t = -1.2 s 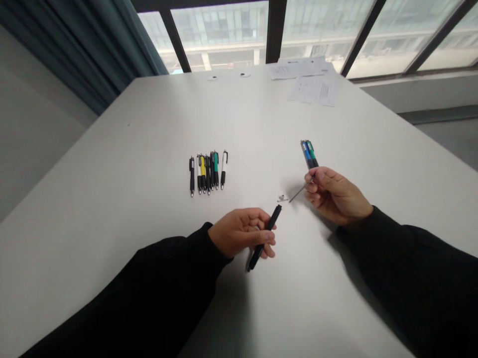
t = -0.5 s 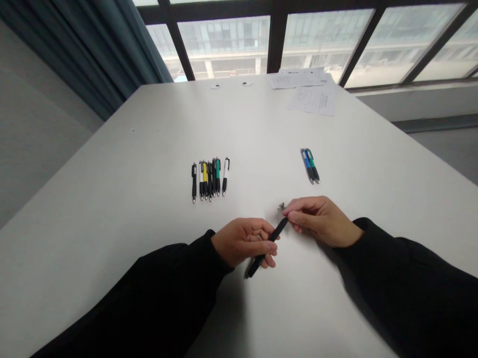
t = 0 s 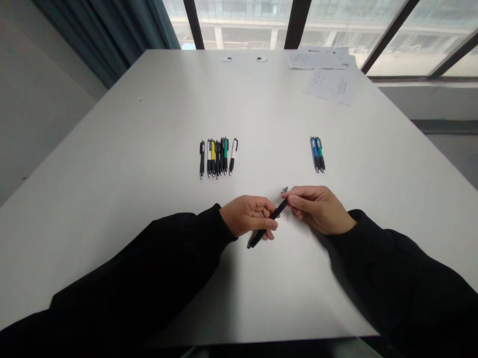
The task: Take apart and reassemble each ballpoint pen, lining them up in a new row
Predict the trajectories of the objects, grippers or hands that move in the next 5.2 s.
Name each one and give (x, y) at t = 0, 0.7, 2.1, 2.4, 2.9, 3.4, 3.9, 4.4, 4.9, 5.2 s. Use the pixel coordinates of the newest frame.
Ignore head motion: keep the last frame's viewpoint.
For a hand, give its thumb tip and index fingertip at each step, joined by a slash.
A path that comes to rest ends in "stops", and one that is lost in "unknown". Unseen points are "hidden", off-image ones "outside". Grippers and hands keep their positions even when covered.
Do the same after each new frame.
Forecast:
silver pen tip cone: (285, 189) (285, 189) (285, 189) (285, 189) (285, 189) (285, 189) (285, 189) (288, 193) (293, 199) (296, 195)
small pen spring: (285, 193) (285, 193) (296, 195) (297, 194) (296, 192) (291, 195) (290, 201) hidden hidden hidden
right hand: (289, 200)/(283, 199) (293, 199)/(293, 199) (300, 190)/(305, 205) (301, 190)/(306, 205) (299, 189)/(303, 202) (296, 195)/(292, 198) (291, 207)/(284, 200) (290, 197)/(283, 194) (297, 200)/(292, 198) (300, 197)/(295, 194)

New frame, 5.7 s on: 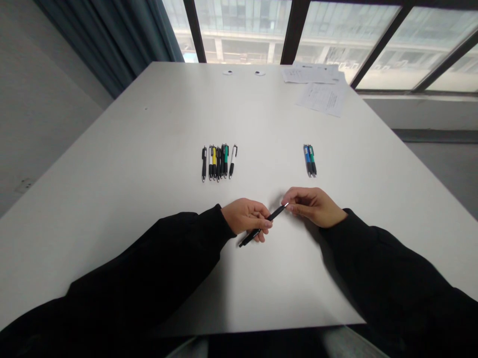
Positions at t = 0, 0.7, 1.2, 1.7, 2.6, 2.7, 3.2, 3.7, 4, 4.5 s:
black ballpoint pen: (263, 225) (262, 226) (262, 226) (263, 224) (262, 226) (263, 225) (255, 192) (259, 189) (276, 195) (268, 198)
left hand: (276, 227)/(270, 224) (277, 228)/(270, 226) (277, 227)/(270, 225) (277, 226)/(270, 226) (276, 228)/(270, 225) (276, 228)/(271, 225) (260, 196)/(258, 192) (259, 188)/(259, 187) (274, 207)/(273, 202) (277, 213)/(265, 207)
right hand: (288, 207)/(284, 206) (283, 208)/(292, 214) (285, 205)/(291, 214) (286, 202)/(284, 209) (282, 207)/(298, 219) (282, 203)/(297, 217) (272, 223)/(267, 195) (288, 194)/(283, 193) (297, 177)/(291, 181) (278, 171)/(272, 190)

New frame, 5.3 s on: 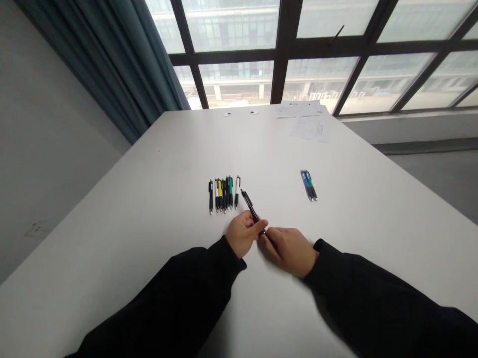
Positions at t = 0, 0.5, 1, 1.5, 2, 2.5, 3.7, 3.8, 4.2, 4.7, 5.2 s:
black ballpoint pen: (253, 212) (296, 188) (302, 187) stops
white ballpoint pen with black grip: (237, 193) (237, 193) (237, 193) (237, 193) (237, 193) (240, 195) (264, 215) stops
left hand: (269, 220)/(260, 222) (266, 218)/(260, 224) (266, 220)/(261, 228) (266, 222)/(262, 230) (239, 207)/(234, 201) (236, 206)/(232, 207) (253, 218)/(252, 218) (252, 225)/(248, 221) (246, 219)/(245, 216) (246, 221)/(245, 220) (245, 221)/(245, 222)
right hand: (265, 238)/(269, 245) (300, 201)/(306, 208) (305, 201)/(309, 207) (305, 199)/(311, 206) (292, 206)/(302, 215) (286, 211)/(298, 220) (289, 214)/(286, 212) (290, 216)/(288, 215) (290, 218)/(291, 218) (291, 217)/(292, 219) (291, 217)/(294, 221)

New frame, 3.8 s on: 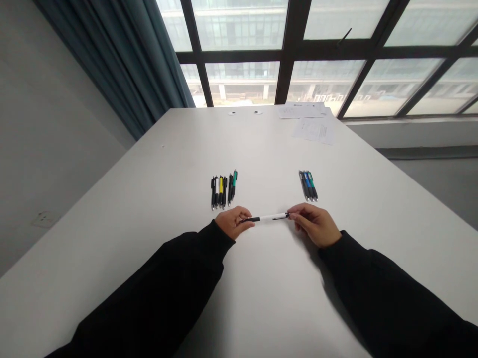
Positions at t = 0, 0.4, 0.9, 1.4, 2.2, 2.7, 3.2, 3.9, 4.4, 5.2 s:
white ballpoint pen with black grip: (265, 218) (266, 215) (268, 215) (268, 215) (268, 216) (269, 217) (268, 218) (277, 231) (249, 229) (247, 244)
left hand: (253, 222)/(249, 218) (247, 216)/(246, 213) (247, 217)/(246, 217) (246, 217)/(246, 219) (246, 216)/(246, 224) (248, 215)/(245, 228) (248, 215)/(243, 233) (267, 251)/(273, 247) (275, 239)/(266, 234) (274, 239)/(261, 251)
right hand: (291, 214)/(289, 214) (291, 217)/(292, 217) (292, 216)/(293, 218) (292, 216)/(294, 220) (293, 215)/(296, 224) (292, 215)/(297, 226) (292, 213)/(297, 227) (294, 209)/(293, 222) (275, 228)/(281, 248) (274, 232)/(279, 248)

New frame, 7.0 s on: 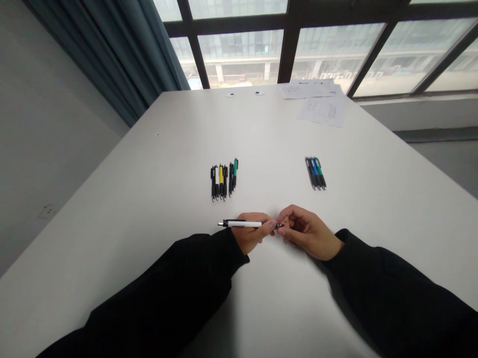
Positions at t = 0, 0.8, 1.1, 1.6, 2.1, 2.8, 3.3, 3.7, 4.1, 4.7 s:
white ballpoint pen with black grip: (247, 224) (250, 223) (251, 224) (250, 224) (250, 218) (242, 216) (242, 215) (241, 216) (241, 216) (234, 210)
left hand: (275, 221)/(274, 234) (278, 226)/(281, 221) (279, 228)/(281, 221) (277, 228)/(281, 221) (275, 224)/(279, 222) (274, 227)/(271, 224) (276, 223)/(272, 220) (274, 227)/(270, 225) (275, 226)/(271, 223) (264, 216)/(262, 214)
right hand: (279, 230)/(280, 225) (283, 224)/(281, 220) (281, 224)/(281, 222) (281, 228)/(284, 221) (281, 232)/(289, 226) (284, 228)/(282, 227) (283, 226)/(279, 216) (284, 230)/(283, 230) (282, 230)/(282, 230) (292, 229)/(289, 229)

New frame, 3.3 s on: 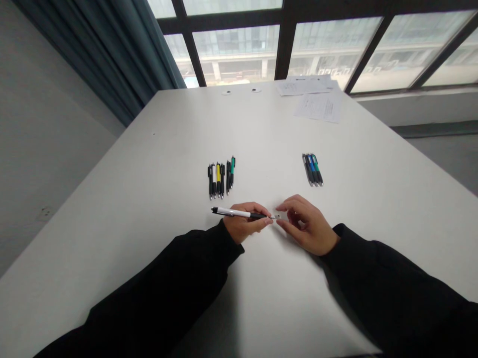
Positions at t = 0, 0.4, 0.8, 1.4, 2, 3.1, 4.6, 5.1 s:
white ballpoint pen with black grip: (240, 213) (238, 214) (239, 214) (232, 207) stops
left hand: (273, 220)/(269, 217) (271, 224)/(267, 221) (272, 222)/(269, 220) (262, 213)/(260, 212) stops
right hand: (280, 222)/(276, 213) (281, 226)/(281, 227) (280, 227)/(279, 226) (290, 225)/(287, 226) (287, 222)/(285, 221) (285, 221)/(283, 218) (285, 218)/(285, 214) (293, 218)/(293, 220)

